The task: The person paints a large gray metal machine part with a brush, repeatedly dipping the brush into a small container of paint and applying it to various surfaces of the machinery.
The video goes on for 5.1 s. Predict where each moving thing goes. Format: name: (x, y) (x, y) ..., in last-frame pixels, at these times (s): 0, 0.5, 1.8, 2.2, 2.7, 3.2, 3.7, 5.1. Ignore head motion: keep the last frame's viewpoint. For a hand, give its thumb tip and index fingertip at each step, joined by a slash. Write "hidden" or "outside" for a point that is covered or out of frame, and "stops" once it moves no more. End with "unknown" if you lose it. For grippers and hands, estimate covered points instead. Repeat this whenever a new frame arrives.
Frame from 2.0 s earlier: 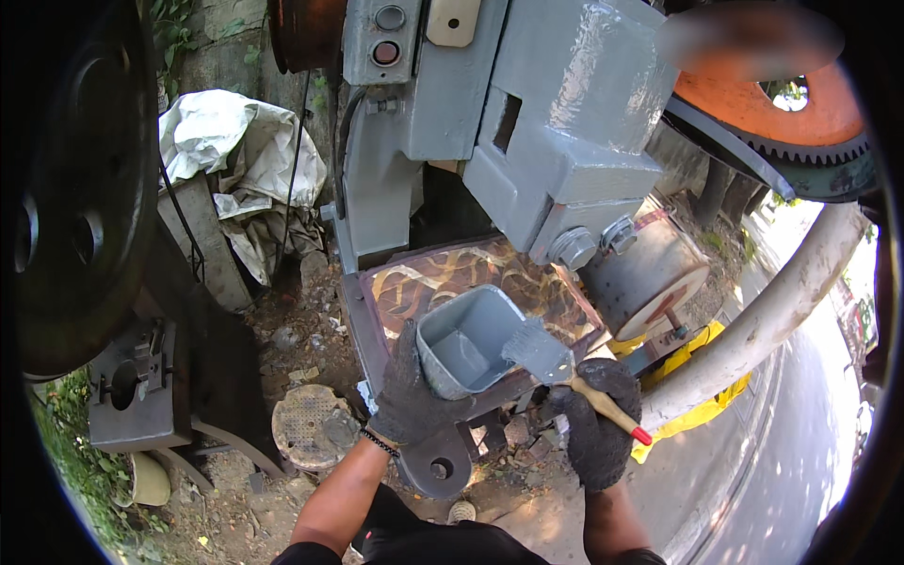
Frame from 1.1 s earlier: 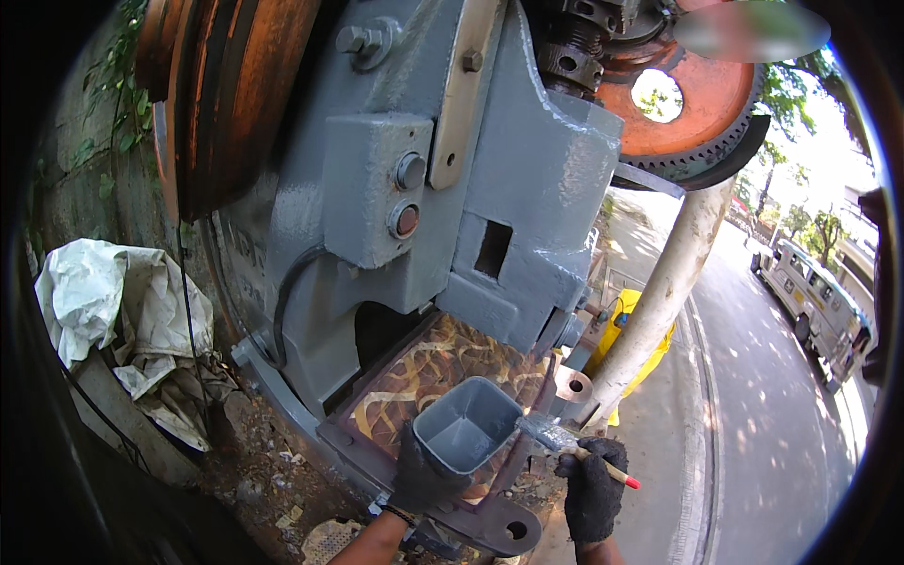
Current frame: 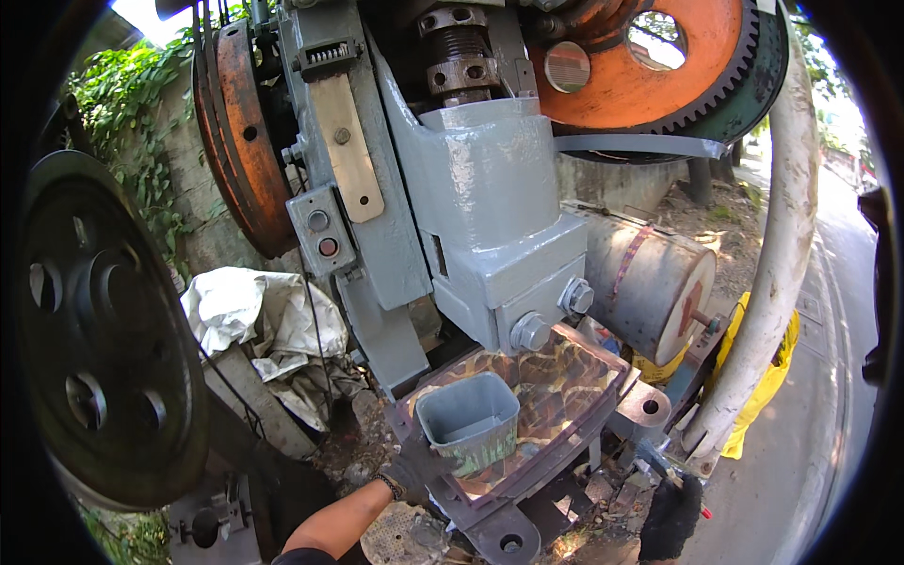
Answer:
small gray paint container: (469, 420) (473, 419) (460, 425) (460, 425) (535, 418) (600, 420) (607, 410) (574, 398)
paintbrush with red-tipped wooden handle: (670, 477) (685, 473) (689, 492) (681, 488) (710, 433) (639, 385) (633, 372) (637, 324)
left hand: (462, 468)/(440, 417) (476, 453)/(439, 413) (470, 465)/(427, 428) (473, 462)/(428, 434) (540, 463)/(492, 408) (598, 462)/(567, 404) (616, 448)/(577, 401) (602, 420)/(537, 397)
right hand: (692, 483)/(688, 477) (704, 474)/(701, 473) (709, 490)/(704, 490) (694, 490)/(692, 488) (716, 442)/(713, 440) (644, 396)/(637, 387) (638, 378)/(630, 375) (648, 312)/(642, 311)

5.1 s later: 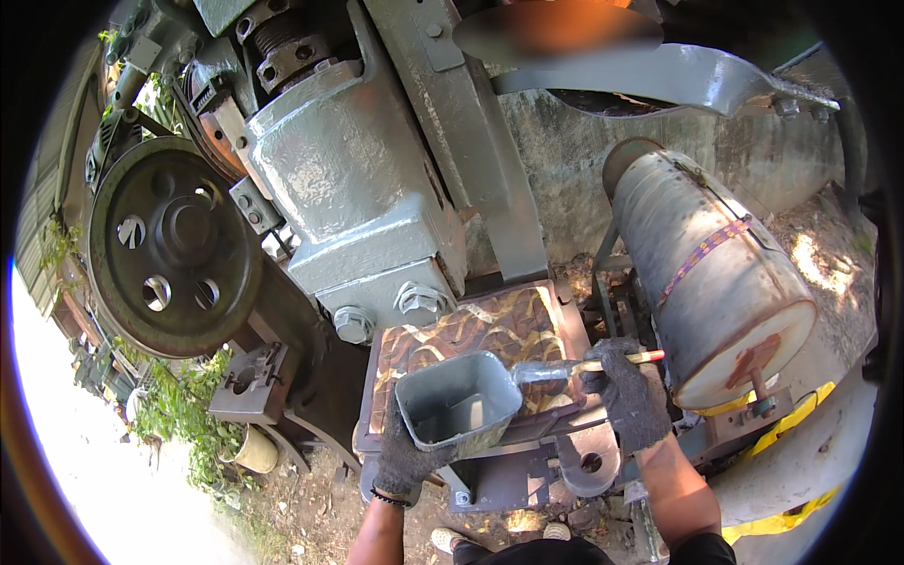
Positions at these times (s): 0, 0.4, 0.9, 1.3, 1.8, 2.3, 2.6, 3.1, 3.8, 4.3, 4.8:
small gray paint container: (456, 404) (463, 395) (456, 384) (451, 381) stops
paintbrush with red-tipped wooden handle: (582, 367) (555, 368) (564, 326) (456, 113) (479, 164) (432, 136) (505, 200) (453, 15) (489, 182) (513, 185) (504, 174)
left hand: (467, 444)/(420, 381) (470, 440)/(423, 380) (469, 422)/(419, 375) stops
right hand: (610, 360)/(604, 353) (588, 353)/(578, 359) (619, 320)/(596, 312) (487, 127)/(474, 108) (462, 144)/(464, 146) (445, 142)/(442, 132) (509, 184)/(506, 182) (447, 1)/(453, 10) (508, 172)/(496, 173) (519, 179)/(512, 182) (510, 162)/(500, 167)

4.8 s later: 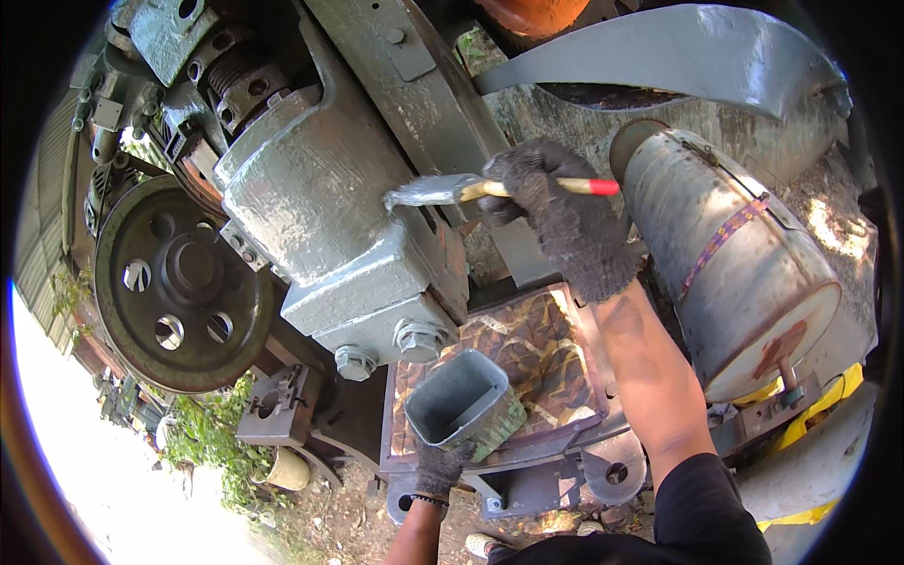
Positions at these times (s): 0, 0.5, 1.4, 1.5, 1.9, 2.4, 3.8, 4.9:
paintbrush with red-tipped wooden handle: (494, 188) (534, 250) (503, 267) (531, 278) (522, 290) (520, 249) (510, 274) (536, 273)
right hand: (499, 175)/(490, 180) (530, 238)/(527, 242) (522, 252)/(509, 248) (537, 256)/(523, 252) (529, 275)/(521, 264) (549, 258)/(537, 242) (535, 266)/(524, 264) (554, 281)/(545, 269)

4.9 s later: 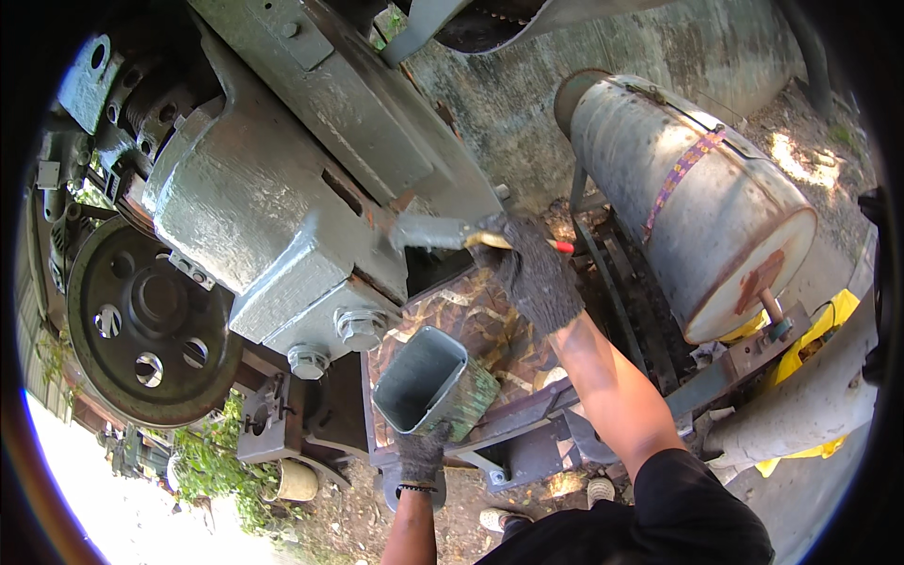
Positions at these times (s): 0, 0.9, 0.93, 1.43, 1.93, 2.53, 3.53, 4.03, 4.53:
paintbrush with red-tipped wooden handle: (477, 237) (440, 240) (434, 246) (446, 258) (461, 258) (429, 242) (450, 242) (483, 261) (434, 237)
right hand: (498, 243)/(486, 232) (479, 245)/(465, 228) (471, 250)/(459, 234) (454, 258)/(453, 252) (464, 254)/(461, 248) (459, 244)/(447, 235) (459, 248)/(457, 245) (502, 259)/(497, 262) (453, 225)/(452, 233)

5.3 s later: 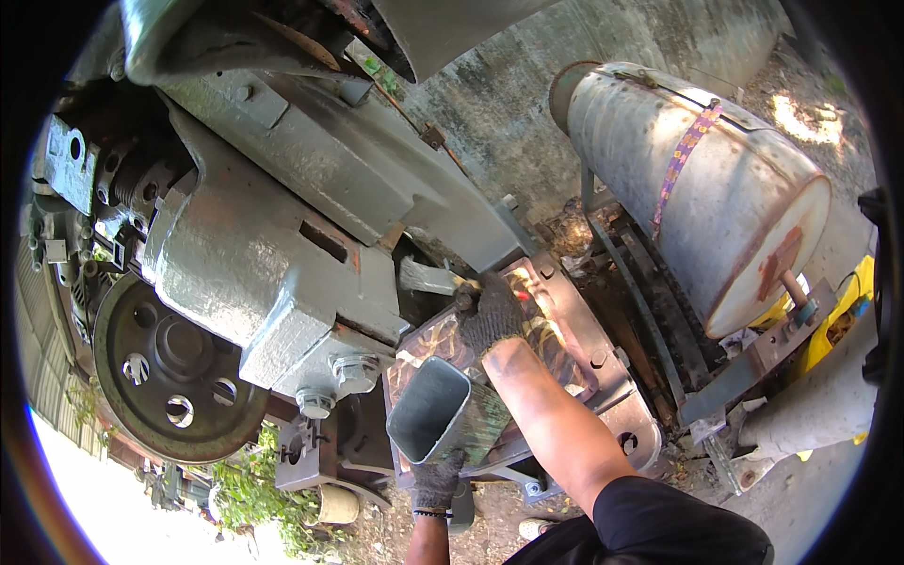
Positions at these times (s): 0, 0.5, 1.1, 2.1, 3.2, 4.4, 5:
small gray paint container: (444, 412) (444, 413) (446, 404) (482, 395) (506, 418) (506, 414) (510, 407)
paintbrush with red-tipped wooden handle: (455, 284) (495, 314) (619, 381) (597, 458) (505, 382) (496, 382) (514, 358)
left hand: (463, 449)/(426, 427) (452, 447)/(440, 434) (463, 442)/(417, 409) (494, 432)/(446, 379) (527, 457)/(451, 407) (532, 456)/(450, 402) (531, 448)/(450, 401)
right hand: (464, 274)/(464, 277) (515, 297)/(512, 304) (653, 362)/(637, 365) (605, 480)/(620, 450) (491, 393)/(492, 378) (482, 387)/(488, 375) (500, 371)/(498, 358)

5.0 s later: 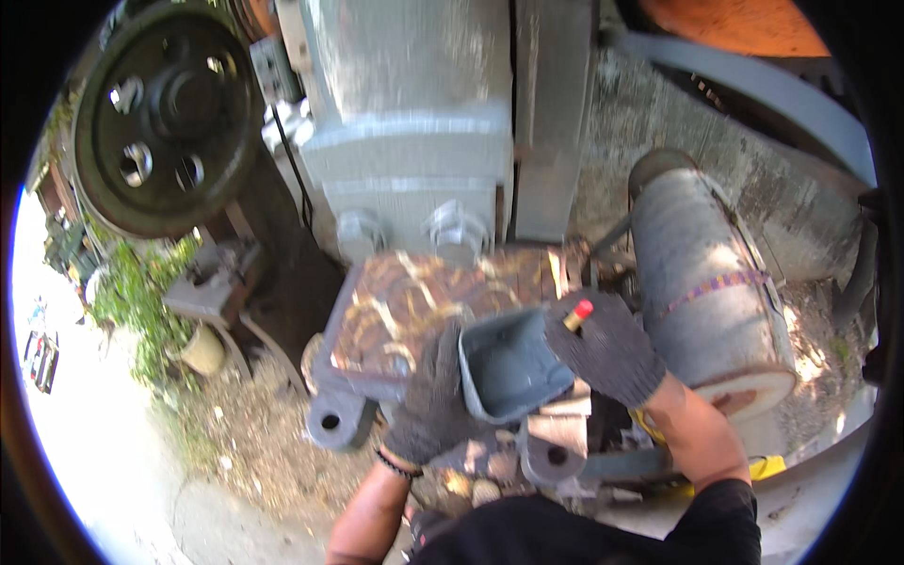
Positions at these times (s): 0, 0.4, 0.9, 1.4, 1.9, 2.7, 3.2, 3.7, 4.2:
small gray paint container: (514, 364) (460, 351) (451, 349) stops
paintbrush with red-tipped wooden handle: (569, 325) (580, 298) (612, 100) (591, 106) (580, 141) (582, 66) (607, 118) (535, 72) (543, 56)
left hand: (501, 412)/(467, 326) (461, 391)/(435, 328) (447, 389)/(432, 340) (438, 390)/(428, 347) (439, 389)/(431, 347) (443, 391)/(432, 347) (442, 388)/(432, 350) (436, 394)/(426, 353) (445, 399)/(427, 339)
right hand: (551, 328)/(552, 316) (620, 293)/(601, 285) (643, 159)/(646, 127) (623, 140)/(621, 112) (614, 173)/(607, 146) (610, 112)/(602, 88) (629, 131)/(618, 117) (553, 85)/(550, 91) (550, 75)/(560, 82)

